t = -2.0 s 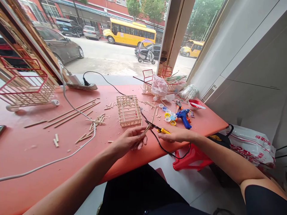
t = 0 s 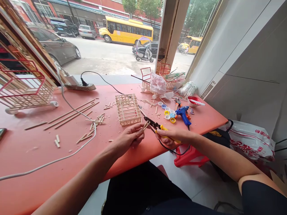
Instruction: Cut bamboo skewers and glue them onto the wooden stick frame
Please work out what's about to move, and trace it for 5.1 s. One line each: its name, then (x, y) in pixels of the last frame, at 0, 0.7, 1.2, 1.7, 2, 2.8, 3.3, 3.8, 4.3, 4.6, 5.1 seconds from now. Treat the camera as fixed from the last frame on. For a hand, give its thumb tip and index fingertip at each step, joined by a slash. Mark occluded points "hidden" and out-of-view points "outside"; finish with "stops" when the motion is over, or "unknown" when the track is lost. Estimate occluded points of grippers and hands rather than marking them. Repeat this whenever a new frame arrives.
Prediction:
yellow-handled cutting pliers: (161, 130) (160, 129) (161, 131) (160, 130) (160, 131) (161, 126) (163, 125) (170, 116) (210, 122) (208, 117) (210, 117)
pair of bamboo skewers: (145, 127) (145, 126) (144, 126) (144, 126) (145, 125) (147, 124) (148, 123) (144, 122) (145, 134) (140, 138) (140, 137)
left hand: (147, 130)/(150, 129) (147, 128)/(150, 126) (147, 128)/(149, 127) (147, 128)/(150, 126) (148, 128)/(149, 127) (153, 125)/(151, 125) (153, 125)/(151, 125) (149, 123)/(149, 123) (152, 129)/(149, 128) (147, 132)/(145, 130) (145, 130)/(142, 130)
right hand: (155, 131)/(161, 139) (153, 134)/(155, 133) (154, 129)/(156, 139) (153, 132)/(157, 132) (154, 129)/(157, 137) (154, 129)/(157, 125) (155, 129)/(160, 131) (165, 116)/(162, 121) (205, 124)/(210, 122) (204, 118)/(207, 115) (170, 124)/(170, 130)

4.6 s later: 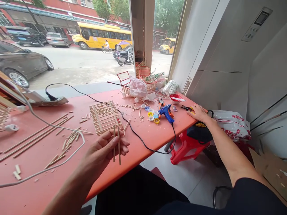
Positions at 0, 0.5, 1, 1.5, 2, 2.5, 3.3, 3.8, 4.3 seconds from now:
pair of bamboo skewers: (117, 145) (116, 144) (104, 134) (91, 126) (102, 129) (107, 134) (101, 115) (105, 117) (107, 114)
left hand: (122, 137)/(123, 135) (119, 135)/(120, 136) (108, 124)/(108, 123) (95, 118)/(101, 120) (105, 131)/(104, 137) (113, 134)/(112, 140) (111, 130)/(117, 135) (112, 126)/(118, 131) (103, 134)/(114, 120)
right hand: (187, 112)/(189, 108) (149, 124)/(152, 130) (101, 139)/(103, 136) (87, 130)/(95, 134) (103, 135)/(109, 139) (109, 131)/(111, 131) (97, 106)/(102, 106) (100, 109)/(103, 110) (103, 108)/(106, 111)

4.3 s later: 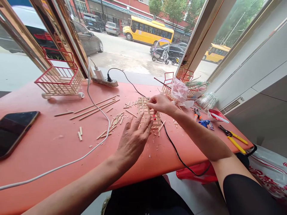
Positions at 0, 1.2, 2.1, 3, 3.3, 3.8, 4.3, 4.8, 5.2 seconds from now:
pair of bamboo skewers: (149, 112) (148, 111) (149, 115) (150, 112) (149, 113) (165, 116) (184, 104) (172, 120) (151, 146)
left hand: (144, 131)/(156, 121) (143, 133)/(153, 121) (139, 124)/(148, 117) (143, 125)/(154, 122) (148, 124)/(154, 122) (155, 143)/(164, 141) (128, 138)/(128, 145) (119, 124)/(121, 125) (113, 116)/(117, 117)
right hand: (147, 105)/(149, 109) (152, 114)/(149, 109) (153, 116)/(147, 111) (152, 117)/(148, 112) (154, 116)/(149, 111) (164, 115)/(159, 122) (183, 101)/(179, 106) (170, 122)/(168, 128) (149, 150)/(154, 154)

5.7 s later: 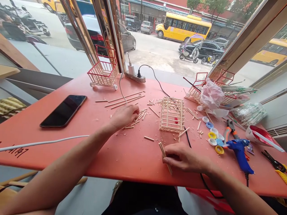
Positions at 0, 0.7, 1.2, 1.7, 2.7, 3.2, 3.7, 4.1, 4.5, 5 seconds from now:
pair of bamboo skewers: (165, 158) (165, 158) (165, 158) (165, 158) (182, 130) (176, 140) (175, 142) (174, 145) (173, 145) (172, 146)
left hand: (135, 116)/(137, 117) (136, 115)/(136, 117) (138, 118)/(136, 119) (139, 119)/(136, 121) (177, 138)/(169, 137) (180, 140)/(173, 139) (179, 139)/(176, 139) (180, 139)/(179, 143) (181, 139)/(181, 143) (181, 141)/(176, 150)
right hand: (164, 160)/(172, 163) (163, 159)/(173, 163) (163, 159)/(173, 162) (162, 160)/(172, 163) (173, 143)/(174, 120) (171, 145)/(172, 128) (171, 144)/(172, 126) (170, 145)/(169, 129) (170, 145)/(169, 132) (168, 147)/(167, 132)

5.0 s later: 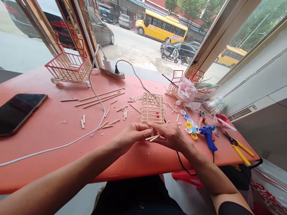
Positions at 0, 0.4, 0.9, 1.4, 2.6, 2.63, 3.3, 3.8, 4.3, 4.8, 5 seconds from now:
pair of bamboo skewers: (153, 138) (156, 136) (155, 137) (163, 125) (191, 125) (189, 125) (172, 132) (160, 143) (162, 148) (163, 152) (163, 152)
short bamboo pieces: (152, 130) (151, 129) (152, 129) (153, 127) (163, 120) (162, 120) (157, 123) (142, 102) (146, 107) (155, 119) (159, 126)
left hand: (159, 130)/(156, 140) (156, 126)/(157, 131) (158, 128)/(159, 133) (159, 128)/(158, 133) (169, 122)/(169, 123) (168, 122)/(169, 123) (163, 123)/(164, 126) (148, 103)/(147, 104) (153, 109)/(150, 109) (160, 119)/(158, 119) (165, 128)/(161, 128)
right hand: (150, 139)/(148, 125) (151, 140)/(151, 118) (151, 136)/(149, 122) (157, 125)/(154, 125) (163, 124)/(162, 113) (160, 127)/(161, 112) (155, 130)/(154, 117) (158, 141)/(160, 147) (157, 137)/(159, 145) (167, 135)/(170, 140) (196, 133)/(198, 137)

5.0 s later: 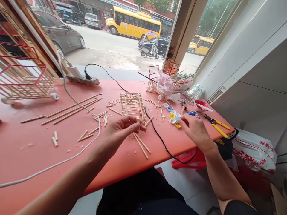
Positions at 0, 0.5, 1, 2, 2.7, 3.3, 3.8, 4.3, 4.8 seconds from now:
blue hot glue gun: (192, 114) (190, 118) (196, 112) (164, 111) (162, 116) stops
short bamboo pieces: (138, 122) (145, 129) (147, 131) (140, 121) (134, 116) stops
left hand: (143, 123)/(141, 123) (149, 130)/(146, 132) (151, 134)/(149, 135) (145, 123)/(143, 123) (137, 119)/(135, 118) stops
right hand: (178, 121)/(180, 124) (188, 123)/(193, 120) (193, 117)/(194, 116) (165, 115)/(157, 119) (165, 119)/(159, 128) (164, 120)/(160, 129) (164, 118)/(162, 130) stops

